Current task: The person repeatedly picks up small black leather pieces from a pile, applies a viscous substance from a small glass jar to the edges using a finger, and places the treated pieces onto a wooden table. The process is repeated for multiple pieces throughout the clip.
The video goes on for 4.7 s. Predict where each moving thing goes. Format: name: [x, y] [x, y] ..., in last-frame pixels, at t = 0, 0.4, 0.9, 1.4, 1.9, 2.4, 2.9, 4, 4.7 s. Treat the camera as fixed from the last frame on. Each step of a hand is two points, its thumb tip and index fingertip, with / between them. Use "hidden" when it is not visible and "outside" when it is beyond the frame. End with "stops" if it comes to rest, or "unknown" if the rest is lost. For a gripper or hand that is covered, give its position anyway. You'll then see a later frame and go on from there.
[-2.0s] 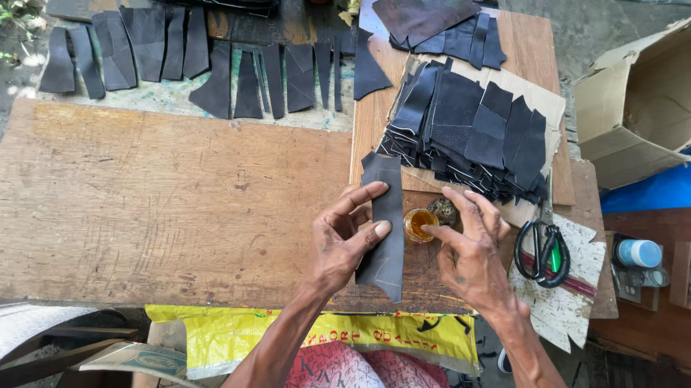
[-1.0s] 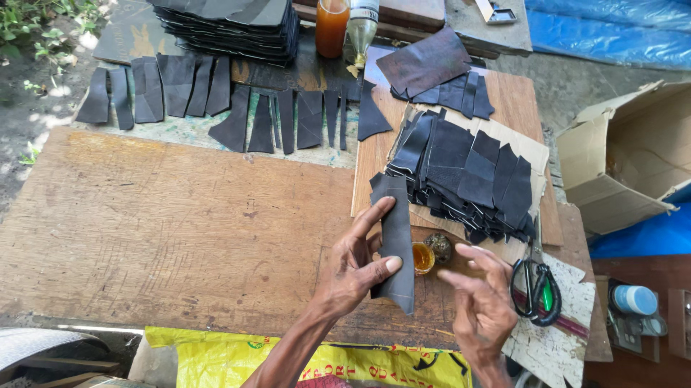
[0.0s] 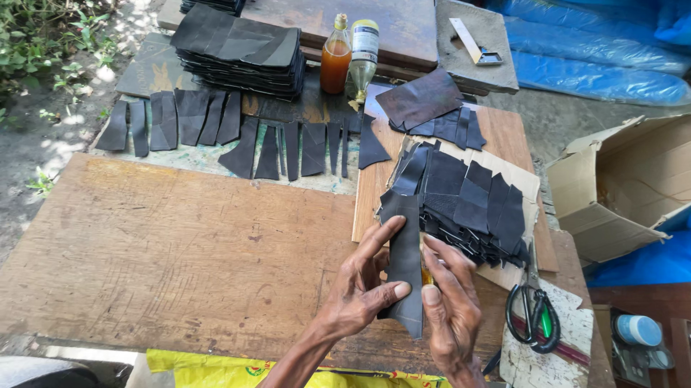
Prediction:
wide shaped black leather piece: [404, 262] [401, 259] [401, 260] [410, 284] [375, 290] [377, 289] [391, 258] [410, 243] [394, 231]
left hand: [413, 292]/[401, 219] [411, 288]/[395, 213] [410, 285]/[395, 215] [414, 309]/[407, 237] [381, 318]/[379, 258] [383, 313]/[382, 264] [398, 288]/[394, 229] [425, 288]/[412, 209] [410, 274]/[395, 197]
right hand: [430, 288]/[424, 253] [428, 295]/[423, 266] [456, 309]/[431, 276] [445, 272]/[441, 224] [452, 302]/[435, 286] [446, 313]/[425, 290] [437, 315]/[426, 296] [435, 274]/[434, 233] [428, 296]/[422, 258]

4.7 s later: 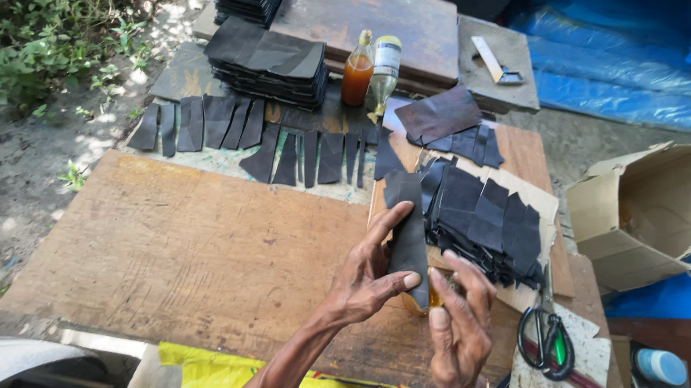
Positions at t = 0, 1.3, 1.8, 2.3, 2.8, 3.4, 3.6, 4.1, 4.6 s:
wide shaped black leather piece: [408, 239] [398, 242] [411, 234] [396, 215] [405, 218] [389, 214] [388, 215] [390, 222] [417, 250]
left hand: [422, 283]/[411, 206] [398, 277]/[385, 225] [405, 279]/[393, 224] [411, 267]/[396, 195] [422, 276]/[407, 195] [410, 267]/[398, 188] [408, 269]/[396, 190] [408, 273]/[394, 196] [410, 303]/[408, 225]
right hand: [440, 307]/[436, 268] [451, 312]/[440, 298] [443, 310]/[433, 297] [453, 330]/[432, 318] [434, 281]/[438, 240] [425, 285]/[422, 258] [421, 285]/[420, 257] [434, 310]/[423, 277] [438, 283]/[427, 240]

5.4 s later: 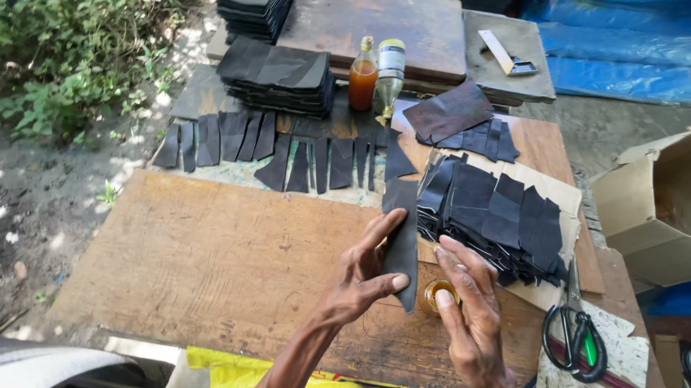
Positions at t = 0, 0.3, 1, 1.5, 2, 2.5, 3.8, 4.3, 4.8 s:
wide shaped black leather piece: [402, 245] [382, 224] [260, 244] [158, 200] [137, 217] [156, 213] stops
left hand: [408, 286]/[401, 215] [401, 271]/[381, 193] [275, 256]/[262, 220] [163, 206]/[154, 175] [153, 213]/[140, 183] [239, 184]/[233, 166] [447, 185]/[449, 167] [459, 192]/[466, 162] [462, 193]/[466, 163]
right hand: [447, 288]/[444, 244] [418, 295]/[411, 256] [434, 290]/[420, 279] [428, 290]/[424, 283] [415, 326]/[396, 303] [532, 270]/[532, 250] [478, 220]/[498, 177] stops

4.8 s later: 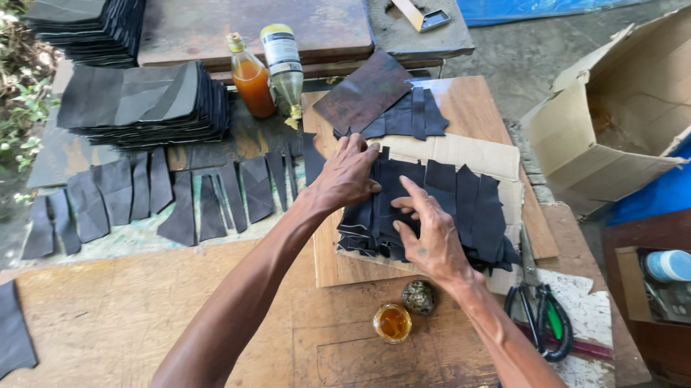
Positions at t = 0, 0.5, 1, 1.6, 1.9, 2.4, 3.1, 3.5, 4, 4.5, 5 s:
thin black leather strip: hidden [375, 198] [378, 175] [298, 341] [295, 347] [329, 332] [339, 336] [362, 354] [358, 345] [369, 346] [362, 337]
left hand: [379, 191]/[378, 155] [381, 182]/[380, 154] [371, 142]/[356, 113] [297, 333]/[293, 287] [295, 346]/[292, 302] [330, 343]/[318, 281] [340, 343]/[331, 276] [359, 370]/[356, 282] [353, 361]/[350, 275] [367, 361]/[364, 277] [358, 348]/[352, 264]
right hand: [395, 224]/[403, 174] [395, 223]/[405, 172] [402, 220]/[409, 172] [419, 347]/[388, 318] [428, 334]/[396, 321] [427, 329]/[394, 313] [426, 322]/[407, 335] [374, 329]/[369, 284] [375, 332]/[367, 288] [384, 338]/[376, 278] [382, 356]/[369, 312]

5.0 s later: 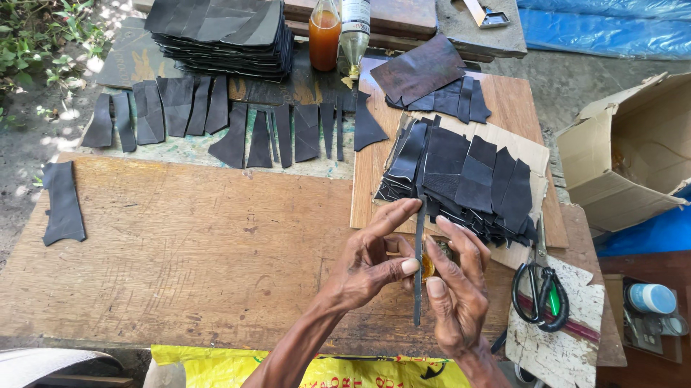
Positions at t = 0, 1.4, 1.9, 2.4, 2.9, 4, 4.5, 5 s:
thin black leather strip: [418, 262] [420, 266] [419, 261] [409, 251] [388, 239] [417, 228] [416, 223] [418, 219]
left hand: [417, 266]/[416, 202] [420, 271]/[420, 204] [419, 267]/[419, 202] [408, 256]/[403, 194] [389, 258]/[383, 211] [421, 266]/[414, 194] [421, 266]/[410, 184] [422, 264]/[414, 183]
right hand: [435, 279]/[426, 243] [436, 278]/[430, 235] [437, 283]/[430, 251] [462, 290]/[441, 277] [447, 290]/[423, 273] [431, 264]/[426, 231] [435, 273]/[425, 238] [424, 274]/[425, 226]

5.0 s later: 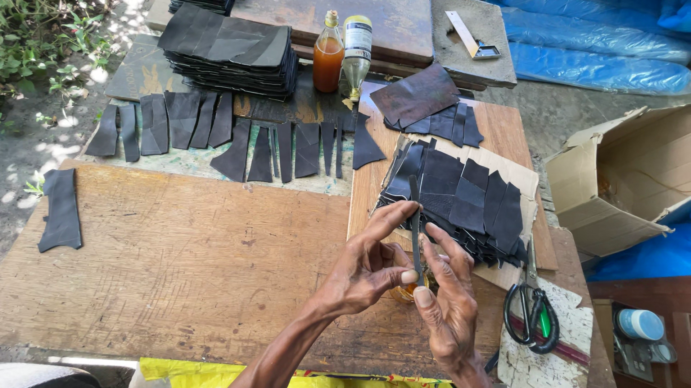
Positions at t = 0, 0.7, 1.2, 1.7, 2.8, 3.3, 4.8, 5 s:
thin black leather strip: [416, 237] [405, 222] [399, 219] [401, 220] [417, 256] [408, 260] [392, 317] [393, 303]
left hand: [418, 280]/[412, 202] [411, 266]/[393, 189] [408, 259]/[385, 186] [408, 260]/[387, 186] [414, 302]/[407, 219] [414, 304]/[403, 221] [411, 315]/[404, 282] [402, 310]/[402, 288]
right hand: [420, 291]/[422, 244] [409, 288]/[421, 264] [412, 294]/[422, 275] [430, 310]/[428, 272] [429, 275]/[424, 241] [476, 257]/[493, 210] [425, 301]/[435, 231] [428, 296]/[440, 217]

